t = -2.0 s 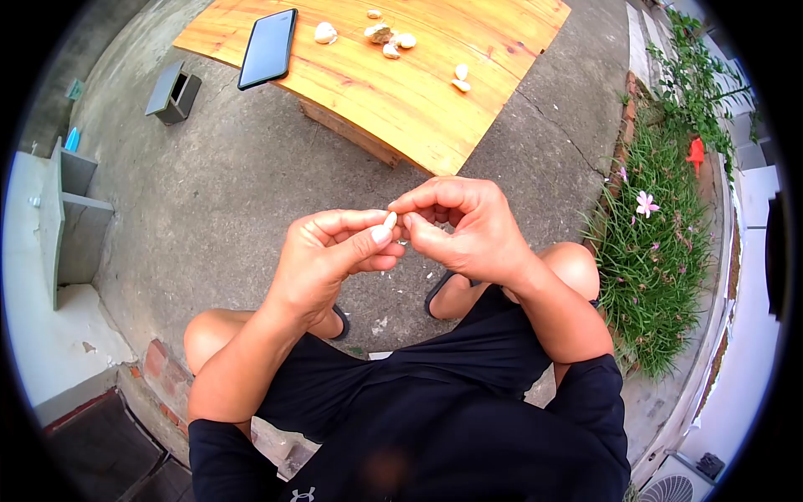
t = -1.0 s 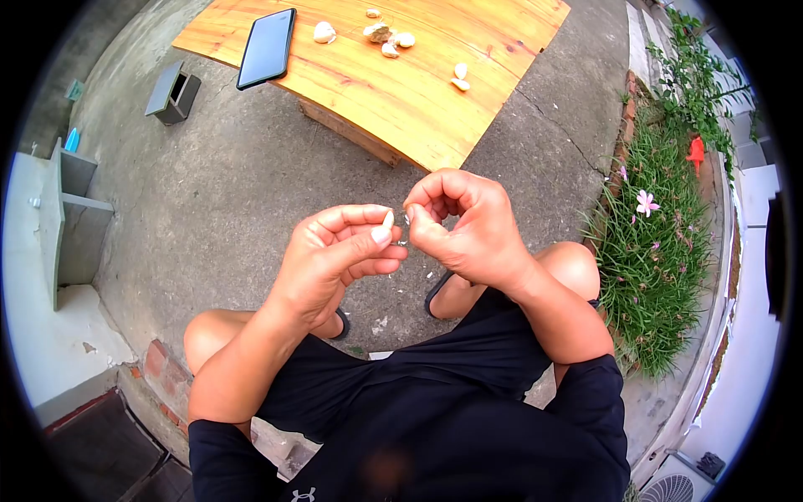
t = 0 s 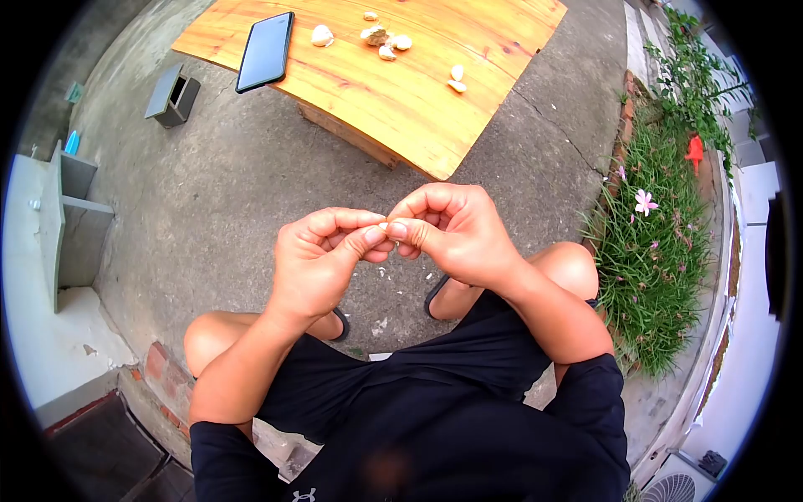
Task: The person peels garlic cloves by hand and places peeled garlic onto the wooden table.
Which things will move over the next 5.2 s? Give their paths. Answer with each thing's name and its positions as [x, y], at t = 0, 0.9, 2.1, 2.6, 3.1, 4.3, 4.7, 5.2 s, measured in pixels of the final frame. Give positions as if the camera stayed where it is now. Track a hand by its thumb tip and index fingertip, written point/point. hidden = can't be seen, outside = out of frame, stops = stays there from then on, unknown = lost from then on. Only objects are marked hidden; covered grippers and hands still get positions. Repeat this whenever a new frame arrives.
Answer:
slender garlic clove: [384, 227] [379, 223] [383, 221] [384, 221] [385, 220] [385, 216] [384, 217] [399, 190]
left hand: [373, 229]/[380, 216] [368, 226]/[373, 213] [365, 217]/[380, 218] [374, 227]/[379, 219] [377, 233]/[380, 211] [379, 228]/[385, 212] [371, 223]/[380, 213] [371, 206]/[376, 197]
right hand: [394, 218]/[388, 225] [391, 229]/[381, 217] [387, 229]/[383, 215] [388, 236]/[382, 221] [395, 226]/[385, 209] [396, 217]/[387, 211] [398, 217]/[386, 212] [402, 194]/[405, 190]

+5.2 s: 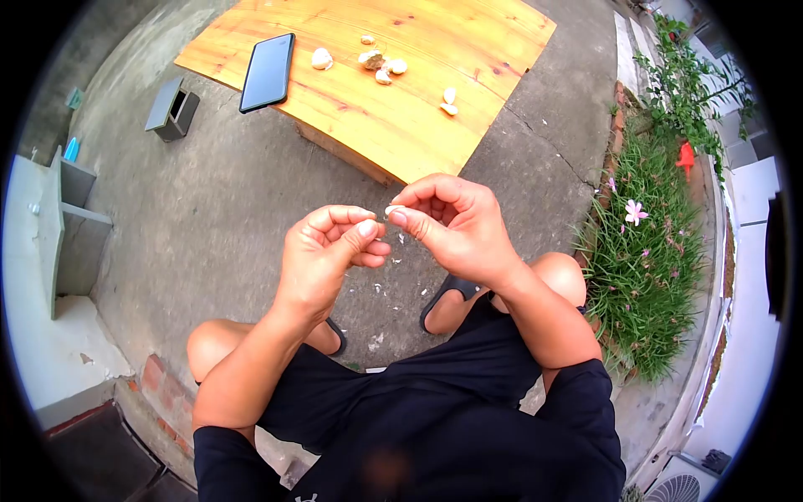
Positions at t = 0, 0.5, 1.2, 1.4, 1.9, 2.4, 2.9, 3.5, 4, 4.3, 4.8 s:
slender garlic clove: [395, 210] [444, 116] stops
plump garlic clove: [398, 67] [398, 67] [389, 60] [390, 95] [392, 188] [393, 274] [384, 271] [388, 278] hidden hidden hidden
left hand: [370, 225]/[373, 216] [356, 193]/[359, 181] [320, 155]/[337, 149] [351, 166]/[388, 181] [383, 247]/[390, 233] [379, 274]/[395, 263] [376, 271]/[388, 264] [379, 249]/[399, 281] [379, 254]/[385, 288] [387, 258]/[395, 286] [386, 268]/[397, 303]
right hand: [398, 213]/[401, 210] [444, 117]/[444, 106] [394, 68]/[404, 59] [383, 200]/[374, 169] [404, 271]/[399, 252] [392, 274]/[393, 263] [393, 276]/[388, 264] [396, 283]/[391, 267] [391, 276]/[399, 271] [393, 280]/[406, 274] [399, 286]/[406, 284]

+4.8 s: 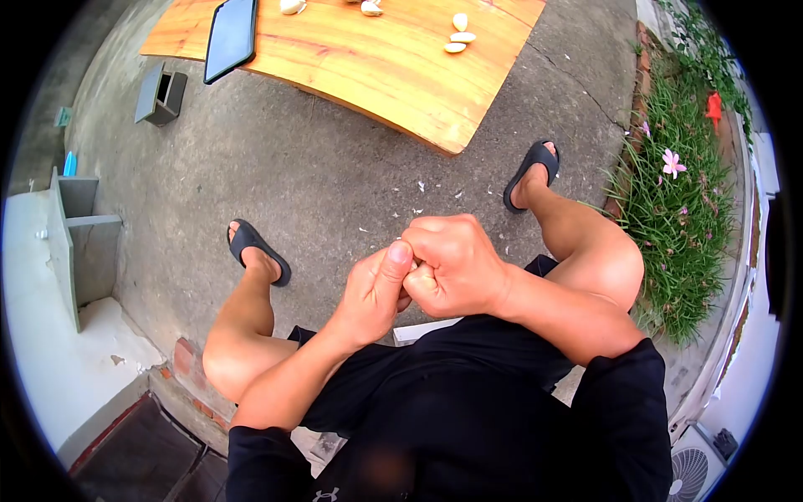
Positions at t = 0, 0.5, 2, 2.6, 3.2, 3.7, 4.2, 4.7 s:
plump garlic clove: hidden [384, 241] [399, 251] [389, 248] [402, 245] [403, 250] [387, 239] [395, 250]
left hand: [399, 244]/[416, 283] [358, 214]/[382, 266] [377, 225]/[391, 277] [366, 221]/[382, 274] [384, 228]/[405, 250] [384, 234]/[403, 252] [362, 224]/[390, 236] [378, 241]/[396, 254]
right hand: [416, 264]/[425, 261] [407, 234]/[400, 228] [407, 255]/[399, 252] [410, 240]/[410, 239] [412, 247]/[415, 237] [420, 235]/[423, 225] [422, 251]/[410, 237] [418, 264]/[420, 259]

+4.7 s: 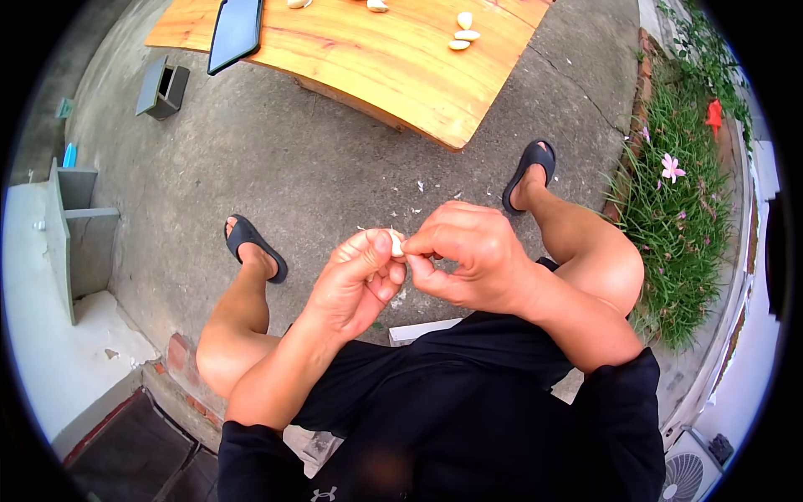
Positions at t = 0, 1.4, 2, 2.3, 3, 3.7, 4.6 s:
left hand: [378, 234]/[396, 248] [381, 233]/[392, 215] [384, 232]/[393, 220] [390, 234]/[396, 221] [396, 248]/[404, 229] [380, 237]/[390, 223] [391, 244]/[398, 228]
right hand: [418, 258]/[421, 253] [437, 229]/[435, 224] [421, 246]/[416, 234] [418, 245]/[418, 236] [424, 246]/[431, 241] [442, 228]/[440, 219] [421, 252]/[426, 248]

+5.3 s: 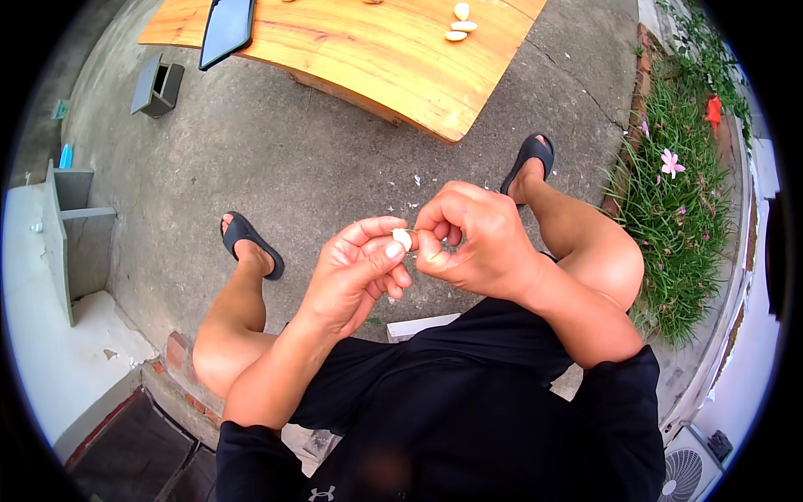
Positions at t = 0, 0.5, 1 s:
left hand: [392, 246]/[401, 224] [378, 230]/[390, 216] [383, 232]/[387, 218]
right hand: [425, 237]/[433, 230] [434, 222]/[434, 216] [420, 238]/[414, 226]

